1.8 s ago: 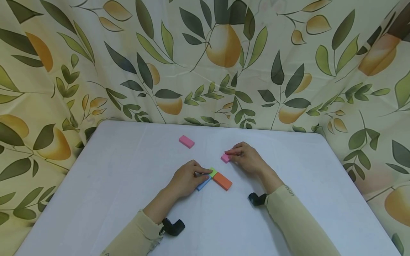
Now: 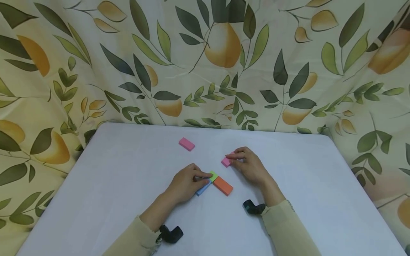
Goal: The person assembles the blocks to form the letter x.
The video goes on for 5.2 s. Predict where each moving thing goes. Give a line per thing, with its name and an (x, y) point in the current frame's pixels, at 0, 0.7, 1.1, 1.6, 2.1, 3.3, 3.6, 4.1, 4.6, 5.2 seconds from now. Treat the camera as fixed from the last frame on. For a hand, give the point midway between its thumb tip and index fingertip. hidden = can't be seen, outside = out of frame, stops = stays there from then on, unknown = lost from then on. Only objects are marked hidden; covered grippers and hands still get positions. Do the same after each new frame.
pink rectangular block: (228, 160) (228, 161) (227, 161) (226, 162) (226, 163) (224, 165) (223, 166) stops
right hand: (236, 159) (235, 160) (234, 161) (234, 161) (233, 162) (231, 164) (230, 165) stops

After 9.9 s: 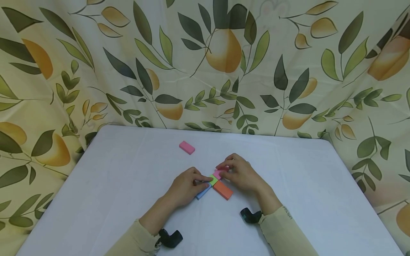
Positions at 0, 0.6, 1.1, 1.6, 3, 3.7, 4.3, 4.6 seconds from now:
right hand: (225, 172) (227, 170) (228, 169) (227, 169) (227, 178) (224, 180) stops

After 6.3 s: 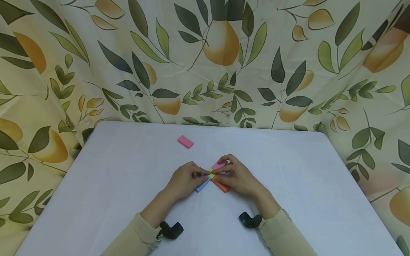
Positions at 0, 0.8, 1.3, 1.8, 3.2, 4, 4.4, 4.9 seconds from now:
left hand: (215, 176) (216, 176) (216, 175) (214, 172) (204, 162) (199, 156) (198, 154) (197, 152)

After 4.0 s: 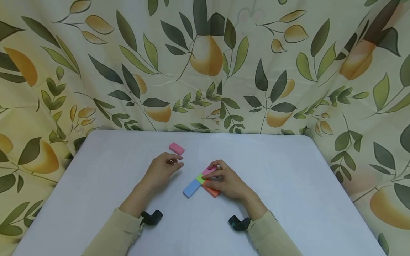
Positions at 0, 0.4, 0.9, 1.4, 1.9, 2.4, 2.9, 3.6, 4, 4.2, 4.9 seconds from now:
left hand: (190, 162) (188, 160) (187, 157) (186, 156) (185, 153) (185, 150) (187, 149) stops

